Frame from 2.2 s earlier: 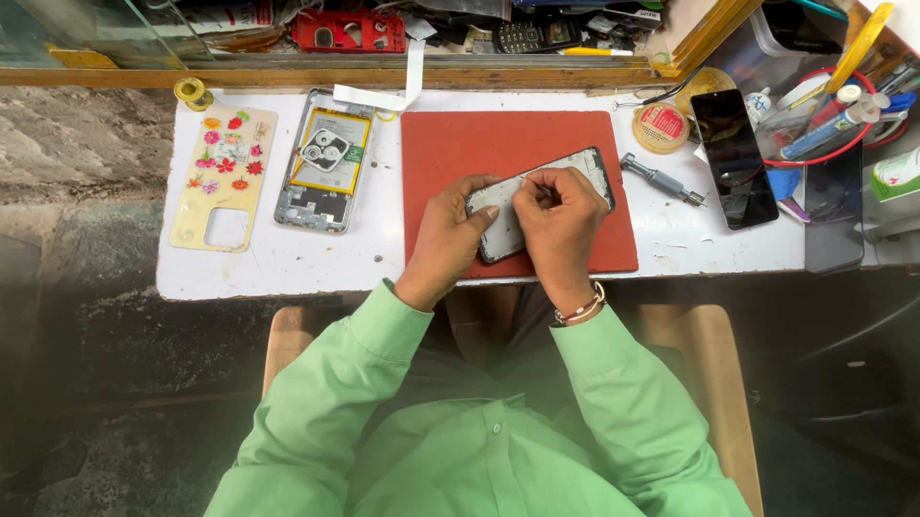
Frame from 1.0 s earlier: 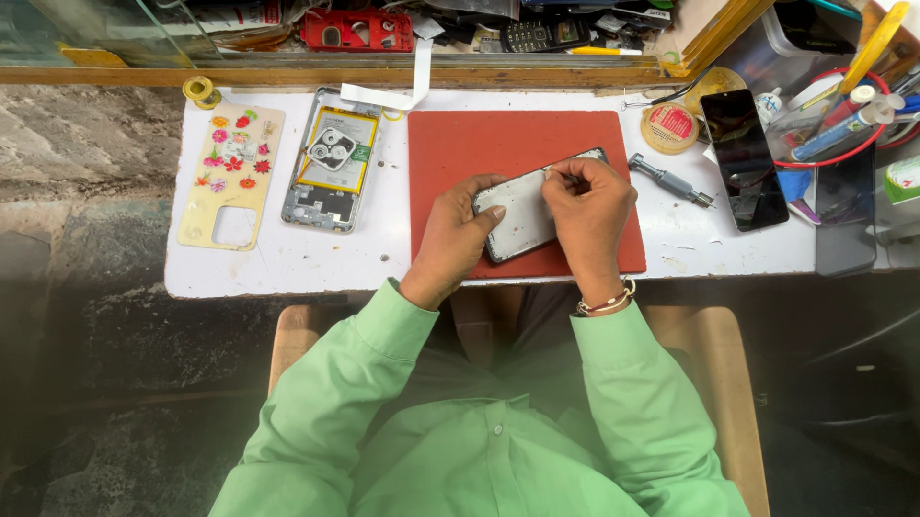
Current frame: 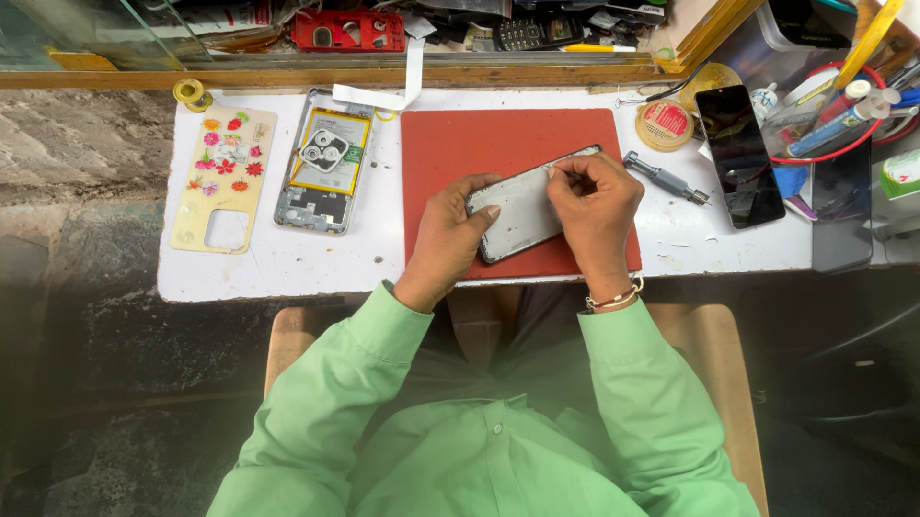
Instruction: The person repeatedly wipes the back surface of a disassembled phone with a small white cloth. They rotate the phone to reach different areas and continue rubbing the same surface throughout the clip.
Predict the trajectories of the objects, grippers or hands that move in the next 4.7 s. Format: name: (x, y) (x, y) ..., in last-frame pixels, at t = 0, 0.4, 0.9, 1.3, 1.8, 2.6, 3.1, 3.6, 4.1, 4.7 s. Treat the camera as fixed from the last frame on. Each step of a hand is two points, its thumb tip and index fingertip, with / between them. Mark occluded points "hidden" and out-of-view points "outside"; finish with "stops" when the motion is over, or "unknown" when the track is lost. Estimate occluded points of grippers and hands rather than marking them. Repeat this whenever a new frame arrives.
small thin metal blade: (551, 169) (561, 166) (559, 166) (572, 157) (562, 165) (570, 161) (593, 150) (584, 159) (596, 149) (546, 166)
right hand: (557, 170)/(559, 170) (566, 167)/(568, 167) (565, 168)/(567, 168) (577, 159)/(579, 156) (570, 167)/(570, 167) (572, 164)/(575, 164) (597, 153)/(600, 152) (586, 158)/(588, 159) (601, 149)/(602, 147) (548, 169)/(555, 170)

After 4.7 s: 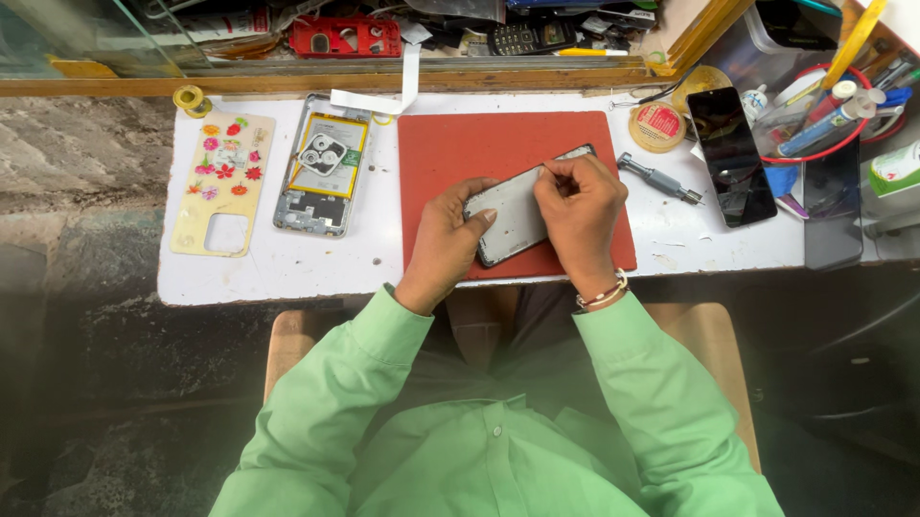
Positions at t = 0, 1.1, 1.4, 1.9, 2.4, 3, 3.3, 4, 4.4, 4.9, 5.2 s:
small thin metal blade: (542, 168) (489, 199) (517, 184) (562, 162) (605, 141) hidden hidden (471, 200) (549, 172) hidden hidden
right hand: (544, 171)/(550, 171) (495, 199)/(491, 189) (513, 189)/(513, 185) (515, 188)/(509, 181) (609, 127)/(616, 121) (583, 137)/(592, 134) (496, 196)/(495, 196) (480, 197)/(485, 195) (556, 180)/(560, 171) (532, 188)/(533, 180) (506, 204)/(505, 199)

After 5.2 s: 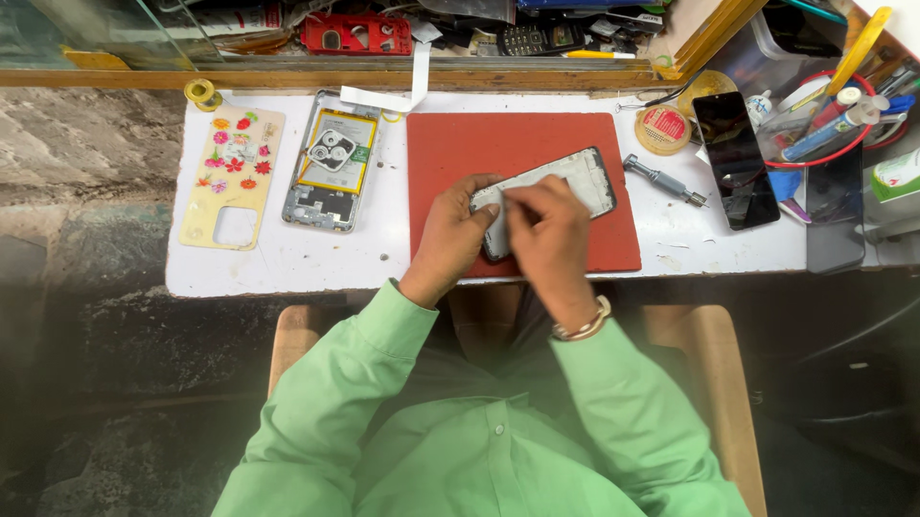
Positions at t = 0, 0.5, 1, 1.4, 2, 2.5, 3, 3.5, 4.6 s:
gray phone frame with black edges: (542, 204) (539, 200) (619, 222) (735, 302) (816, 348) (708, 365) (737, 385) (574, 214) (524, 159)
small thin metal blade: hidden hidden hidden hidden hidden hidden hidden (639, 160) (525, 116)
left hand: (498, 208)/(504, 180) (494, 204)/(502, 176) (472, 192)/(474, 165) (549, 290)/(536, 215) (608, 462)/(626, 404) (553, 439)/(556, 422) (556, 359)/(580, 293) (501, 146)/(572, 105) (469, 77)/(530, 69)
right hand: (511, 203)/(510, 198) (614, 160)/(619, 158) (703, 177)/(711, 164) (826, 268)/(847, 263) outside (755, 296)/(769, 289) (756, 351)/(757, 333) (648, 170)/(655, 165) (532, 128)/(536, 122)

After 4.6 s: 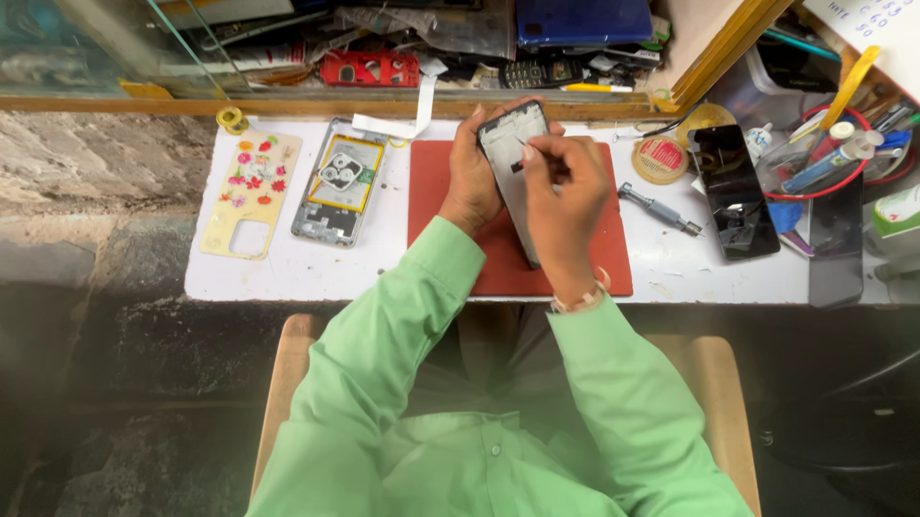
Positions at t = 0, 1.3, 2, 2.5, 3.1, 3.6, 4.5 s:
gray phone frame with black edges: (526, 184) (533, 182) (535, 182) (565, 174) (550, 178) stops
small thin metal blade: (523, 144) hidden hidden (583, 145) hidden hidden hidden
left hand: (474, 106)/(533, 99) (486, 106)/(544, 100) (479, 101)/(546, 100) (508, 116)/(513, 119) (513, 124)/(507, 121) (514, 133)/(500, 135) (511, 129)/(498, 134)
right hand: (529, 155)/(534, 149) (500, 141)/(503, 137) (523, 131)/(530, 127) (586, 143)/(592, 142) (554, 166)/(556, 160) (553, 166)/(558, 161) (565, 162)/(569, 156)

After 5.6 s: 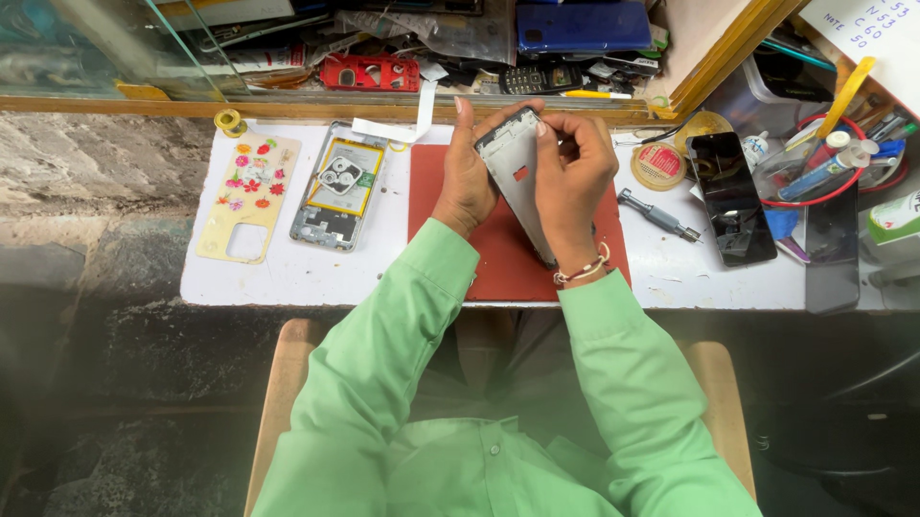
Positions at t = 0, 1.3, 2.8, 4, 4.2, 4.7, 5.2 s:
right hand: (538, 126)/(545, 127) (520, 129)/(525, 127) (512, 143)/(517, 150) (534, 123)/(530, 120) (543, 131)/(546, 125) (555, 137)/(552, 123) (540, 110)/(543, 118)

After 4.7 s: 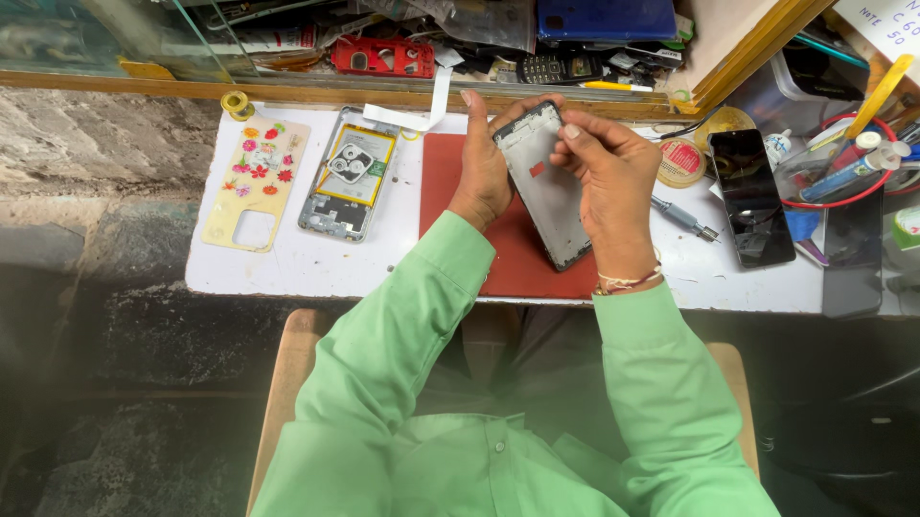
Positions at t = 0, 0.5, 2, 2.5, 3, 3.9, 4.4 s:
gray phone frame with black edges: (549, 184) (554, 185) (553, 183) (550, 180) (554, 169) (537, 204) (543, 205)
small thin metal blade: (561, 126) hidden hidden hidden hidden (482, 184) (487, 193)
left hand: (462, 92)/(555, 101) (470, 94)/(555, 100) (466, 99)/(550, 102) (464, 95)/(557, 100) (508, 96)/(551, 80) (487, 203)/(493, 173) (491, 208)/(498, 178)
right hand: (572, 130)/(569, 116) (558, 101)/(561, 110) (552, 80)/(554, 89) (528, 114)/(532, 121) (599, 181)/(603, 166) (488, 182)/(493, 178) (490, 192)/(493, 186)

